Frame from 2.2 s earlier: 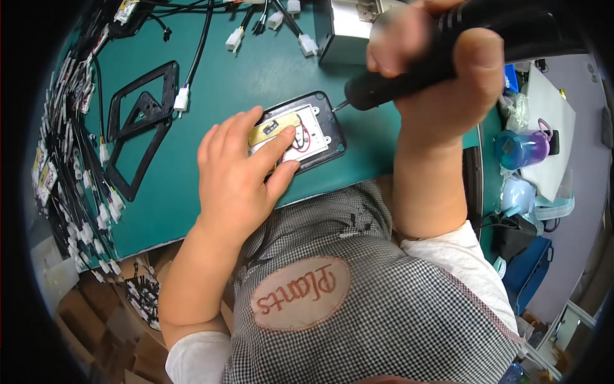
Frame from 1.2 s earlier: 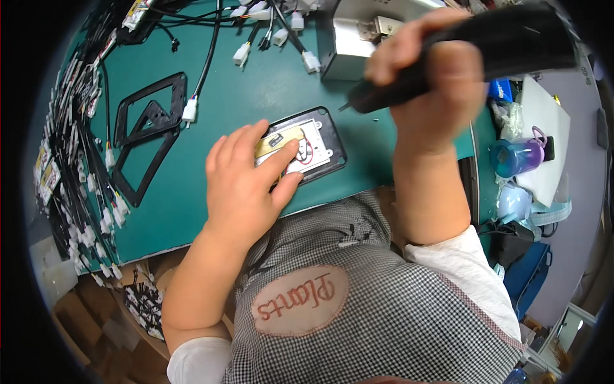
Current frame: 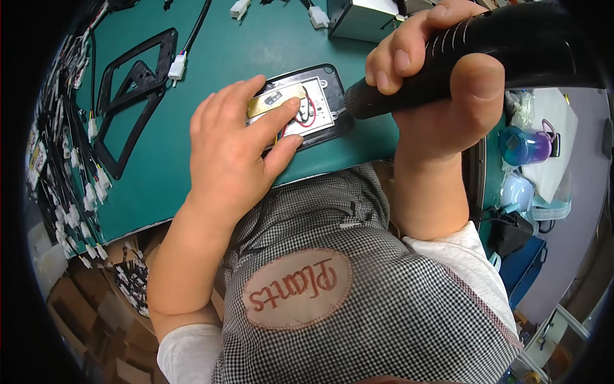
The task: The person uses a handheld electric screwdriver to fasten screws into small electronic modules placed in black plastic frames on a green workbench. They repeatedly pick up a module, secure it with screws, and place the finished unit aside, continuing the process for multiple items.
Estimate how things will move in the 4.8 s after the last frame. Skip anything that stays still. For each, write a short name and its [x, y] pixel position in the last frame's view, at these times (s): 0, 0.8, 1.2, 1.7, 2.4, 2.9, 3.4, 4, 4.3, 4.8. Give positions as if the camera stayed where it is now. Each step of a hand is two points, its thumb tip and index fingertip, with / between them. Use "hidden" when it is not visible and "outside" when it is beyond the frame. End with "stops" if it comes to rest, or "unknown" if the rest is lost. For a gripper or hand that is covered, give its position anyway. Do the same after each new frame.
black electric screwdriver: [470, 56] [480, 72] [542, 69] [532, 20] [389, 94] [216, 143] [237, 208] [504, 48] [475, 15] [482, 0]
wired module in black frame: [290, 109] [287, 110] [288, 110] [290, 111] [269, 123] [254, 118] [256, 119] [289, 121] [257, 91] hidden
left hand: [285, 141]/[292, 104] [287, 141]/[288, 109] [284, 143]/[288, 106] [285, 145]/[288, 108] [235, 156]/[237, 116] [246, 154]/[242, 117] [246, 154]/[245, 118] [279, 166]/[260, 95] [218, 140]/[224, 52] unknown
right hand: [539, 96]/[457, 9] [433, 187]/[373, 38] [569, 70]/[535, 26] unknown

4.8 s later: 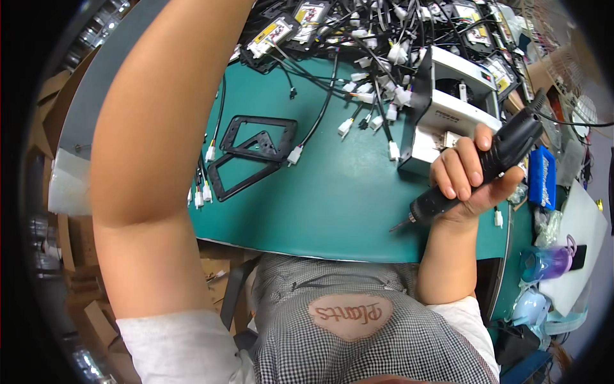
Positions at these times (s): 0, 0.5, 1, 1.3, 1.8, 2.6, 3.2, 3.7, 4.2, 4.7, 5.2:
black electric screwdriver: [483, 165] [465, 175] [461, 163] [465, 166] [466, 174] [459, 168] [459, 168] [458, 166] [463, 169] [478, 171] [478, 166]
black plastic frame: hidden hidden [230, 28] [232, 29] [265, 104] [354, 216] [356, 215] [356, 215] [356, 215] [356, 215] [359, 210]
white wired module with yellow label: hidden hidden hidden hidden hidden hidden [200, 93] [202, 63] [116, 168] [332, 211] [359, 211]
left hand: outside [212, 103]/[204, 82] [238, 38]/[220, 29] [239, 32]/[226, 36] [222, 77]/[225, 87] [335, 243]/[344, 217] [206, 102]/[199, 85] [210, 77]/[206, 58] [77, 181]/[88, 103] [310, 228]/[321, 198] [339, 234]/[352, 214]
right hand: [524, 176]/[486, 141] [507, 187]/[462, 153] [495, 179]/[457, 153] [498, 183]/[460, 155] [512, 182]/[469, 147] [509, 164]/[466, 132] [503, 173]/[463, 138] [502, 168]/[462, 137] [510, 171]/[471, 135] [529, 181]/[497, 142] [527, 164]/[492, 136]

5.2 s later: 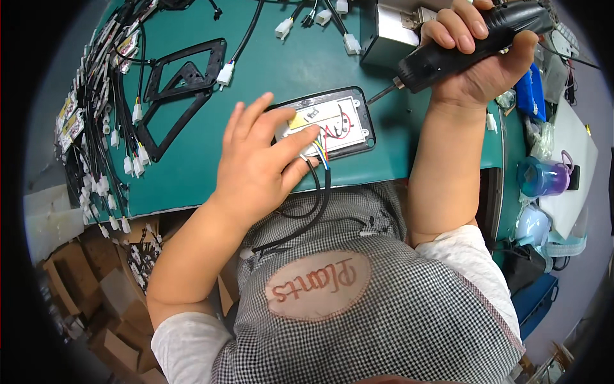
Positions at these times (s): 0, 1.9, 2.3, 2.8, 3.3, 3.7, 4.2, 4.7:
black electric screwdriver: [475, 43] [481, 62] [526, 74] [528, 41] [492, 113] [477, 123] [540, 101] [529, 48]
black plastic frame: [320, 126] [344, 124] stops
white wired module with yellow label: [320, 126] [343, 122] stops
left hand: [300, 162]/[311, 131] [316, 147]/[331, 120] [319, 147]/[330, 122] [320, 148]/[329, 124] [316, 142]/[331, 118] [314, 143]/[333, 120] [315, 146]/[329, 120] [318, 149]/[331, 121]
right hand: [535, 46]/[490, 3] [455, 90]/[444, 29] [571, 97]/[532, 34] unknown

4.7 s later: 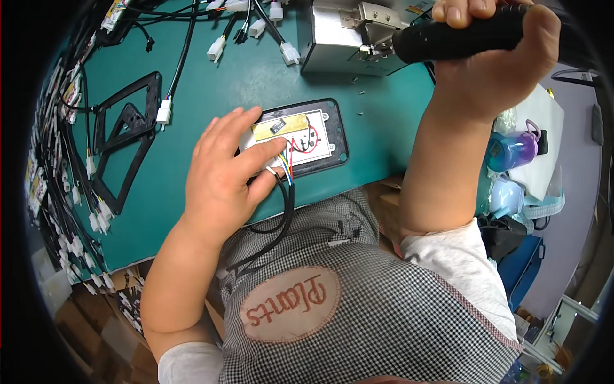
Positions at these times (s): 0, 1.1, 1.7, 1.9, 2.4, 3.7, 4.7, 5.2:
black electric screwdriver: [489, 33] [496, 40] [444, 99] [341, 170] [214, 221] [511, 302] [280, 44] [265, 47]
black plastic frame: [294, 139] [291, 140] [285, 143] [274, 146] [248, 160] hidden hidden hidden
white wired module with yellow label: [292, 139] [289, 139] [284, 142] [271, 142] [252, 151] hidden hidden hidden
left hand: [269, 171]/[276, 141] [270, 168]/[276, 140] [247, 174]/[259, 128] [248, 172]/[245, 119] [256, 170]/[249, 119] unknown

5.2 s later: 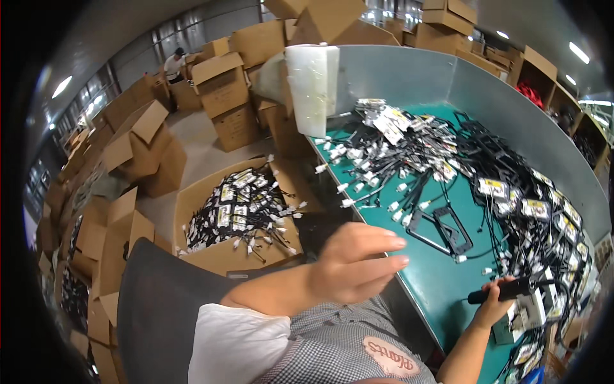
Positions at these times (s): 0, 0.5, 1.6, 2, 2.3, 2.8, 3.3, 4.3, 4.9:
left hand: [389, 268]/[403, 259] [426, 265]/[433, 238] [421, 263]/[424, 255] [422, 265]/[423, 257] stops
right hand: [497, 283]/[505, 277] [493, 286]/[507, 275] [495, 286]/[508, 278] [506, 286]/[514, 278] [509, 285]/[516, 278] [509, 288]/[516, 282] [505, 290]/[515, 285] [502, 286]/[504, 286] [505, 285]/[505, 287]

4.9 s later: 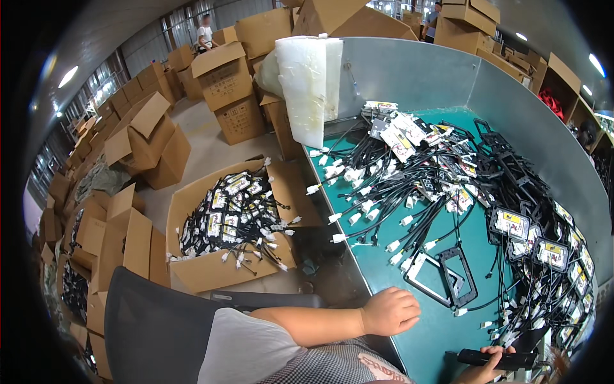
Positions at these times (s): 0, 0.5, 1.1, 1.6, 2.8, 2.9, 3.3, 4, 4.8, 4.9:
black plastic frame: hidden hidden hidden hidden hidden hidden hidden hidden [497, 185] [501, 197]
left hand: [414, 319]/[416, 312] [414, 318]/[416, 313] [446, 363]/[459, 368] unknown
right hand: [500, 349]/[500, 350] [498, 349]/[503, 348] [498, 349]/[507, 342] [498, 343]/[509, 336] [492, 353]/[506, 345] [492, 353]/[506, 345] [493, 352]/[507, 345] [482, 357]/[501, 351] stops

